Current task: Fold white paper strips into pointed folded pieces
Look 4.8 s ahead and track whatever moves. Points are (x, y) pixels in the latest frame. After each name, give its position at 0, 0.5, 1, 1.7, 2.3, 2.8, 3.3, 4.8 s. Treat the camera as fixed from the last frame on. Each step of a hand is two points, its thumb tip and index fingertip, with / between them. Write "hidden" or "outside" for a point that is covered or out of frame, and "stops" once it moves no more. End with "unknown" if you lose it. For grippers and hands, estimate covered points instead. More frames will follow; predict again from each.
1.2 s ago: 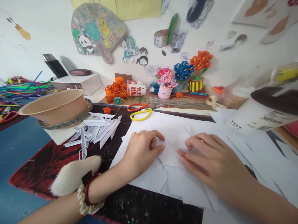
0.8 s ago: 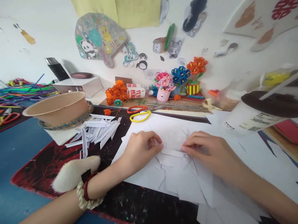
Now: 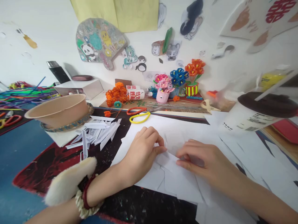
small white paper strip: (169, 162) (175, 149) (174, 154) (173, 156) (173, 155) (173, 156) (173, 156) (173, 158)
left hand: (163, 146)/(162, 149) (176, 154)/(166, 158) (164, 152)/(167, 152) (163, 154)/(167, 154) (162, 152)/(166, 151) (161, 151)/(164, 149) (161, 151)/(168, 150) (167, 155)/(168, 157)
right hand: (176, 160)/(179, 165) (176, 148)/(188, 158) (182, 149)/(182, 152) (178, 154)/(187, 162) (182, 151)/(183, 157) (181, 152)/(182, 157) (183, 152)/(180, 156) (188, 156)/(181, 163)

